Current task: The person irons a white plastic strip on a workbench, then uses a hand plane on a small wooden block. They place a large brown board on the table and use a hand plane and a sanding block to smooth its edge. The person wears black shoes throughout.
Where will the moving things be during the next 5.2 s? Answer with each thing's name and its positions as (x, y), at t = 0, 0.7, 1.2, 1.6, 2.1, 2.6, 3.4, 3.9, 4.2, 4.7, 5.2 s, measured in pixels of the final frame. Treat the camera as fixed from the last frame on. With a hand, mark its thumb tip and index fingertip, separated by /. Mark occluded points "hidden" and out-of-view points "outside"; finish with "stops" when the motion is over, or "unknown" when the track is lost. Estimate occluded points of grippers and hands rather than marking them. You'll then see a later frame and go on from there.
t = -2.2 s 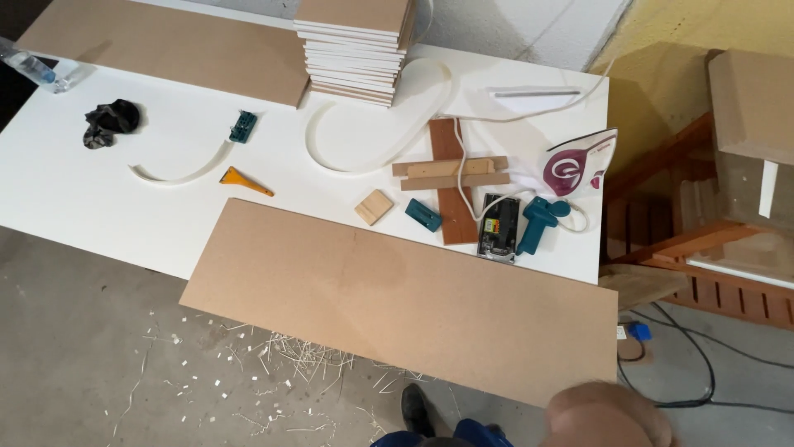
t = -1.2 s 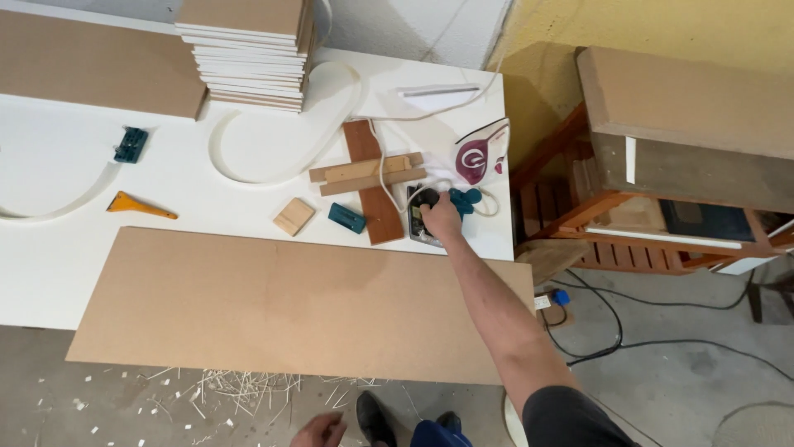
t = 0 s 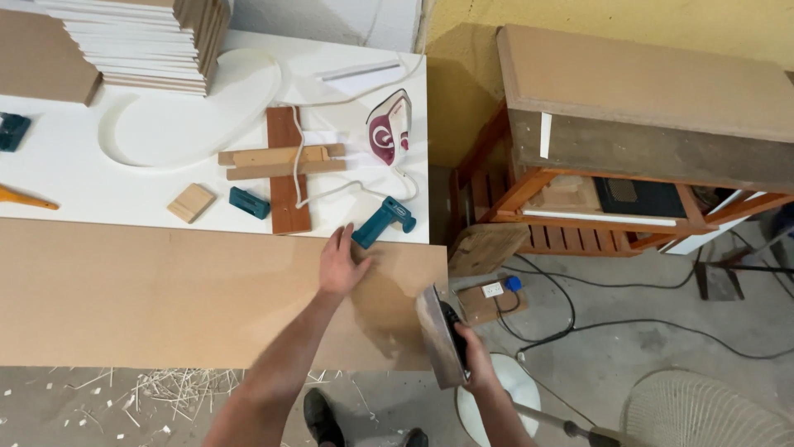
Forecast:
black hand sanding block: (444, 335) (476, 334) (473, 340) (458, 366) (456, 344) (454, 357) (449, 321) (451, 366) (446, 296) (447, 349) (449, 355)
teal edge trimmer with round knob: (383, 221) (366, 207) stops
left hand: (369, 260)/(350, 224) (395, 292)/(368, 260) (403, 299)/(374, 262) (404, 306)/(380, 264) stops
right hand: (452, 322)/(451, 327) (490, 325)/(470, 321) (489, 333)/(480, 328) (468, 347)/(469, 365) (462, 326)/(465, 331) (459, 342)/(465, 352) (452, 304)/(460, 314) (450, 368)/(459, 369) (447, 280)/(452, 291) (445, 335)/(453, 346) (444, 344)/(456, 350)

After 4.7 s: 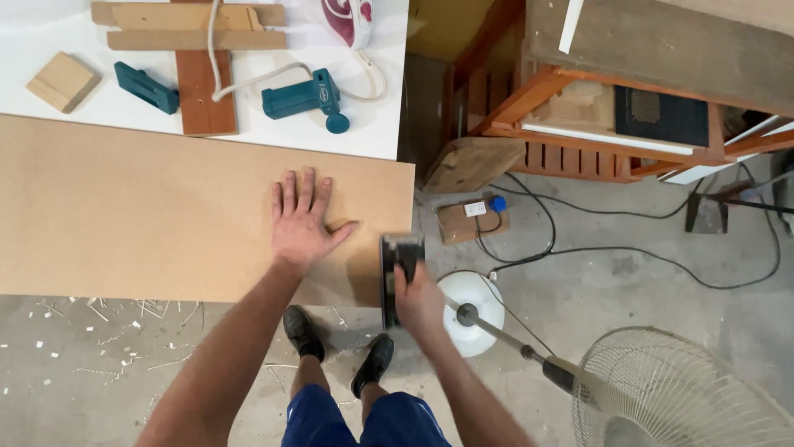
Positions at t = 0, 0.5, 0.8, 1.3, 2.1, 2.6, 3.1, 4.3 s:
black hand sanding block: (399, 281) (402, 287) (404, 257) (395, 304) (396, 275) (394, 297) (402, 267) (420, 279)
right hand: (398, 267)/(407, 278) (396, 276)/(410, 283) (406, 238)/(415, 247) (391, 291)/(404, 296) (388, 262)/(403, 267) (387, 287)/(403, 289) (403, 252)/(413, 262) (425, 260)/(422, 277)

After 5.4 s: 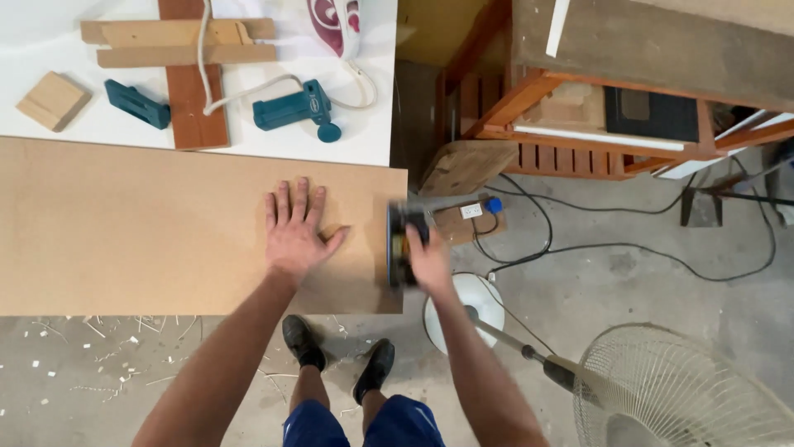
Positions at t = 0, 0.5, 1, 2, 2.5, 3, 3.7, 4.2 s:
black hand sanding block: (406, 245) (400, 193) (402, 190) (434, 242) (390, 351) (385, 137) (365, 130) (365, 130)
left hand: (347, 231)/(323, 188) (347, 234)/(324, 190) (349, 233)/(325, 191) (348, 232)/(325, 191) (341, 225)/(324, 189) (344, 225)/(327, 190) (306, 217)/(300, 188) (308, 216)/(304, 192)
right hand: (404, 229)/(409, 247) (389, 174)/(400, 189) (394, 167)/(408, 178) (436, 226)/(441, 242) (384, 345)/(396, 345) (380, 133)/(379, 118) (409, 185)/(448, 159) (342, 271)/(358, 223)

